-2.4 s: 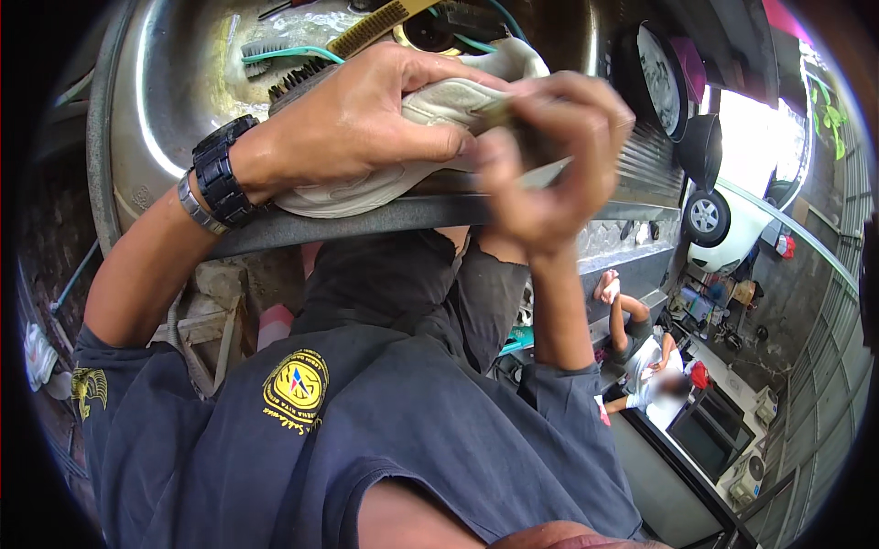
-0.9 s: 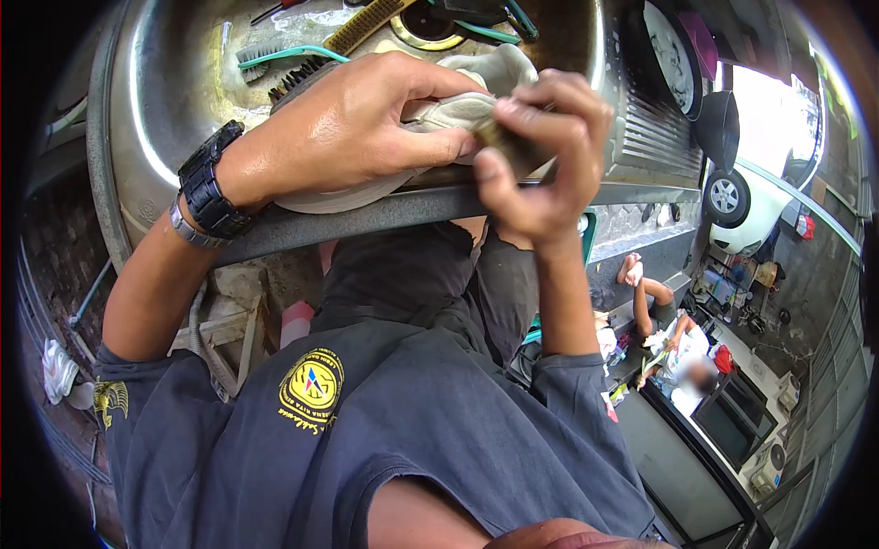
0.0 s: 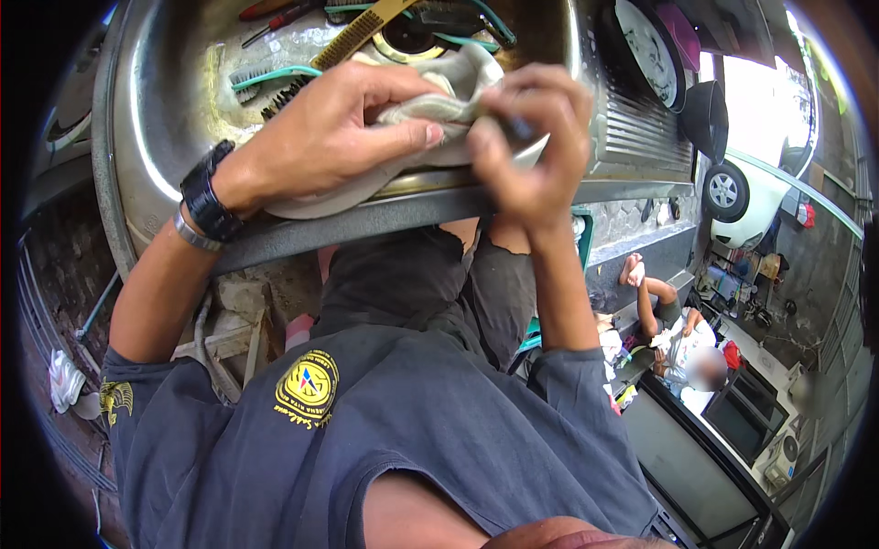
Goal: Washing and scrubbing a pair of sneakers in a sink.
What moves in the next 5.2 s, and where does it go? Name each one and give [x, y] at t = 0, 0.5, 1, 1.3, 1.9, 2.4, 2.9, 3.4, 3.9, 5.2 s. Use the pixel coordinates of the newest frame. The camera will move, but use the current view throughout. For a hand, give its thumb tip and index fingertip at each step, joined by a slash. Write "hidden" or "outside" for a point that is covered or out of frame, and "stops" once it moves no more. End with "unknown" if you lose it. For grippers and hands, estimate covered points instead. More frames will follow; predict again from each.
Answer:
white sneaker with straps: [419, 126] [426, 127] [456, 162] [397, 135] [416, 126] [453, 147] [459, 147] [467, 180] [474, 176] [482, 184]
small wooden scrub brush: [511, 129] [552, 78] [533, 102] [534, 85] [646, 44] [539, 166] [516, 213] [542, 196] [566, 192] [541, 187]
left hand: [432, 139]/[448, 121] [418, 149]/[438, 116] [382, 219]/[409, 180] [371, 184]/[353, 155] [421, 211]/[393, 149] [471, 213]/[470, 177] [461, 200]/[457, 158] [495, 225]/[464, 167] [484, 241]/[481, 168] [495, 253]/[494, 187]
right hand: [477, 130]/[491, 104] [553, 75]/[559, 55] [506, 94]/[524, 69] [498, 76]/[528, 50] [637, 28]/[643, 23] [490, 185]/[512, 149] [475, 222]/[489, 186] [561, 203]/[480, 136] [618, 184]/[526, 91] [512, 193]/[532, 157]

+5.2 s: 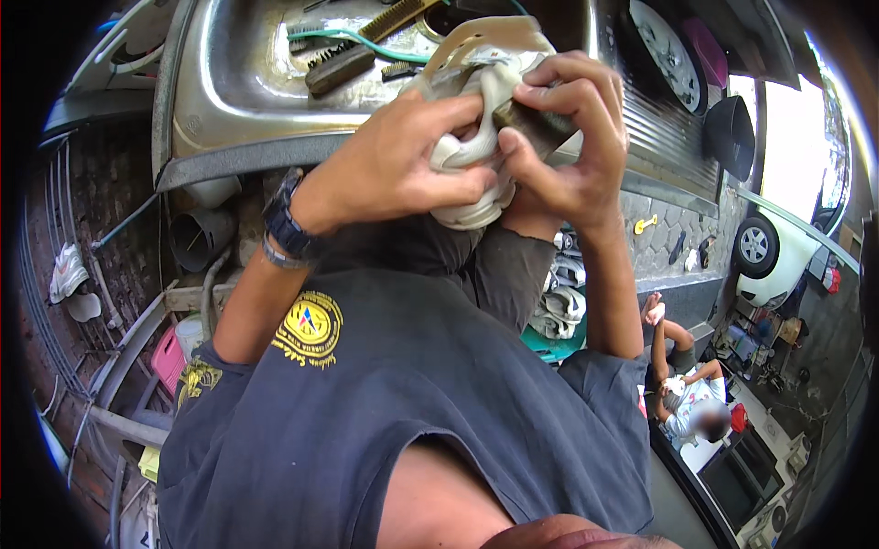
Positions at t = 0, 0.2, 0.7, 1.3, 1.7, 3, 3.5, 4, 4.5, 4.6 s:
white sneaker with straps: [481, 121] [473, 113] [477, 105] [474, 110] [484, 103] [483, 127] [533, 2] [482, 27] [498, 33] [500, 35]
small wooden scrub brush: [536, 126] [525, 107] [522, 137] [517, 148] [543, 110] [574, 139] [588, 119] [574, 111] [668, 89] [684, 79]
left hand: [486, 186]/[494, 129] [457, 201]/[464, 125] [455, 173]/[477, 138] [471, 179]/[488, 153] [465, 168]/[488, 141] [436, 177]/[427, 154] [483, 58]/outside [456, 47]/[465, 39] [475, 59]/[481, 43] [484, 61]/[494, 35]
right hand: [508, 132]/[525, 95] [498, 120]/[512, 83] [489, 150]/[508, 117] [485, 153]/[502, 113] [492, 159]/[507, 131] [599, 145]/[587, 104] [605, 142]/[603, 104] [590, 129]/[588, 84] [687, 96]/[679, 75] [684, 73]/[680, 65]

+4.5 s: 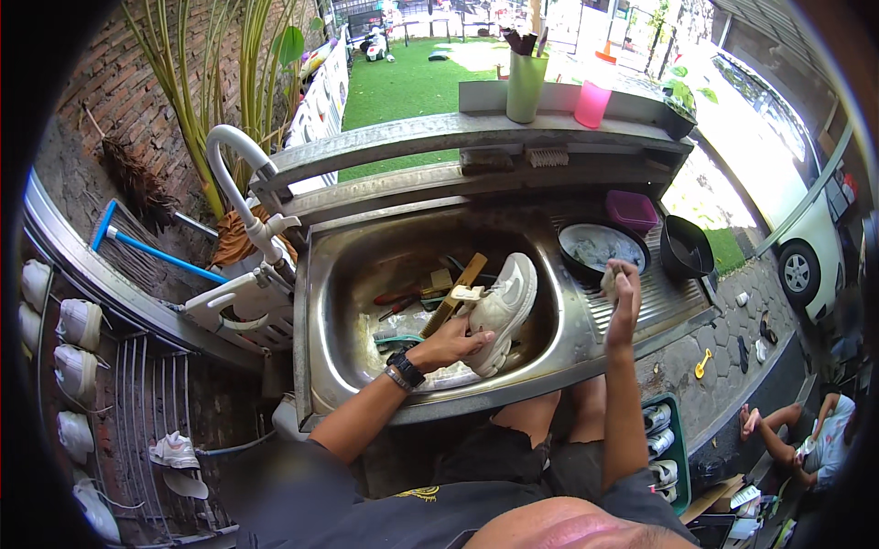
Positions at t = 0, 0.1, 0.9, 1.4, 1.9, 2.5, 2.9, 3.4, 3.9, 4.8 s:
white sneaker with straps: [501, 313] [502, 315] [506, 318] [508, 315] [504, 330] [495, 334] [489, 341] [490, 338] [484, 348] [508, 331]
small wooden scrub brush: [610, 281] [618, 261] [604, 250] [597, 248] [598, 254] [520, 306] [499, 334] [512, 302] [497, 337] [638, 238]
left hand: [493, 339]/[495, 323] [498, 339]/[500, 315] [501, 338]/[506, 325] [499, 340]/[508, 331] [494, 333]/[496, 337] [492, 339]/[491, 338] [495, 347]/[495, 341] [465, 296]/[499, 333] [455, 294]/[510, 313] [506, 330]/[511, 333]
right hand: [621, 275]/[612, 264] [614, 258]/[612, 253] [591, 241]/[594, 241] [583, 246]/[589, 240] [585, 247]/[592, 240] [508, 314]/[514, 288] [486, 343]/[493, 314] [497, 310]/[505, 285] [486, 335]/[487, 308] [622, 224]/[629, 223]

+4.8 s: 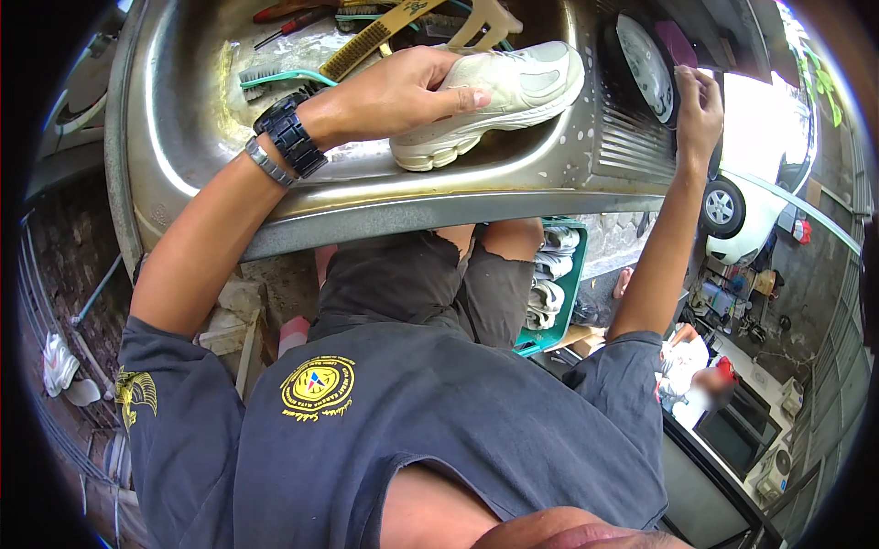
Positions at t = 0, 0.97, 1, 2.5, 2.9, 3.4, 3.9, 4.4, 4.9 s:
white sneaker with straps: [488, 99] [453, 119] [453, 116] [489, 111] [471, 93] [461, 85] [468, 90] [474, 97] [478, 102]
small wooden scrub brush: [687, 93] [501, 92] [500, 99] [609, 94] [681, 105] [664, 91] [522, 115] [536, 116] [563, 93]
left hand: [492, 99]/[484, 101] [470, 117]/[483, 103] [472, 117]/[486, 108] [490, 82]/[491, 92] [468, 85]/[474, 77] [465, 71]/[445, 66] [469, 79]/[487, 77] [451, 70]/[483, 81] [496, 60]/[528, 68]
right hand: [683, 68]/[683, 70] [461, 96]/[497, 59] [462, 103]/[498, 66] [588, 85]/[601, 61] [667, 83]/[672, 79] [648, 67]/[651, 65] [497, 102]/[534, 82] [511, 102]/[537, 77] [517, 86]/[550, 63]

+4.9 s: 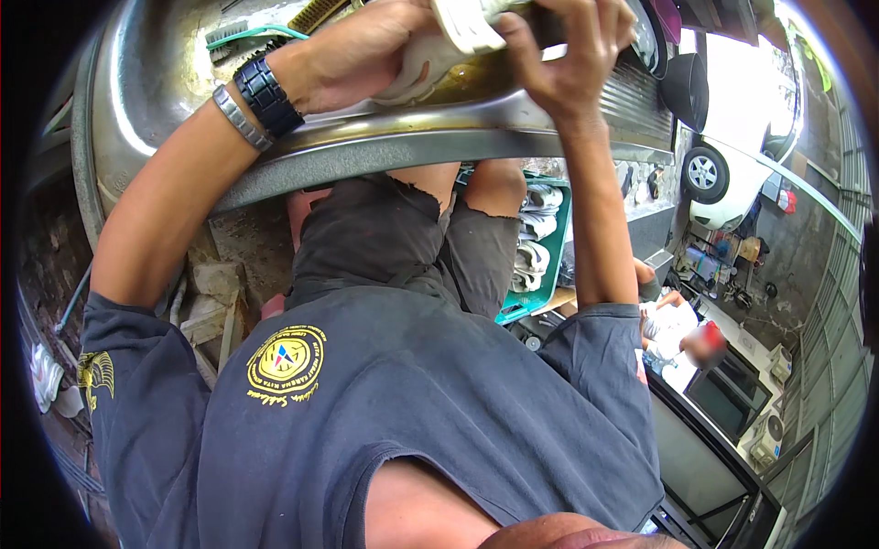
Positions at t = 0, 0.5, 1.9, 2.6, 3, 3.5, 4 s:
white sneaker with straps: [453, 38] [429, 41] [475, 23] [475, 42] [469, 52] [469, 36] outside
small wooden scrub brush: [544, 27] [496, 45] [613, 37] [615, 67] [613, 73] [604, 37] [667, 39]
left hand: outside/[506, 4] outside/[474, 7] outside/[487, 11] [440, 41]/[461, 37] [473, 54]/[484, 49] outside/[433, 20] [459, 13]/[463, 20]
right hand: [495, 23]/outside [467, 38]/[491, 11] [629, 45]/[639, 19] [612, 74]/[624, 32] [614, 53]/[616, 39] [567, 1]/[596, 5] [676, 28]/[661, 16]

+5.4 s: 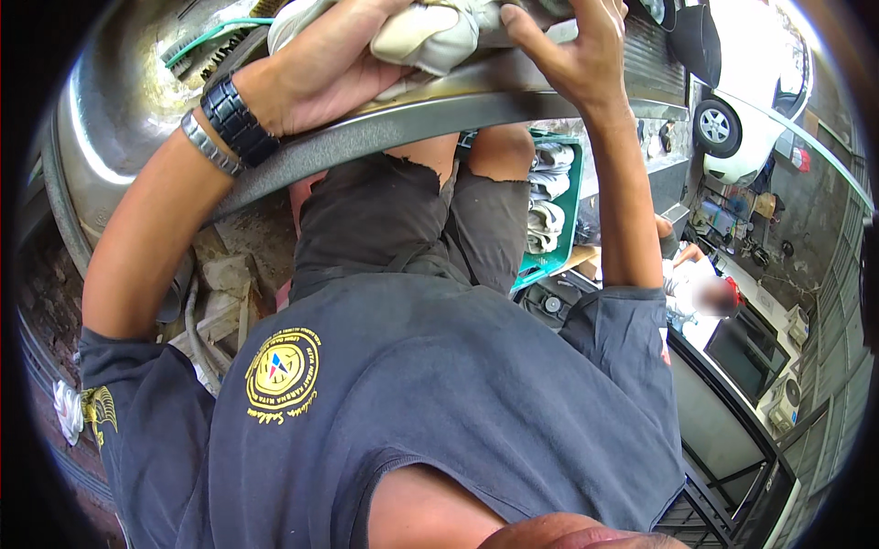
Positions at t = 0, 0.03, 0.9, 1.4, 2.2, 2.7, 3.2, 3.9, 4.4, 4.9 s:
white sneaker with straps: [426, 30] [424, 32] [414, 31] [436, 20] [432, 0] [443, 6] [420, 19] [416, 5] [411, 7] [440, 10]
small wooden scrub brush: [547, 14] [530, 18] [511, 26] [508, 31] [503, 39] outside [507, 18] outside [533, 5] outside
left hand: outside outside outside/[468, 10] outside/[453, 9] outside outside [408, 0]/[447, 7] [456, 29]/[487, 28] [462, 41]/[485, 50] [463, 14]/[480, 41]
right hand: [504, 25]/outside [494, 34]/outside [488, 31]/outside outside [472, 36]/[481, 13] [527, 1]/outside [488, 9]/outside outside [503, 7]/outside outside

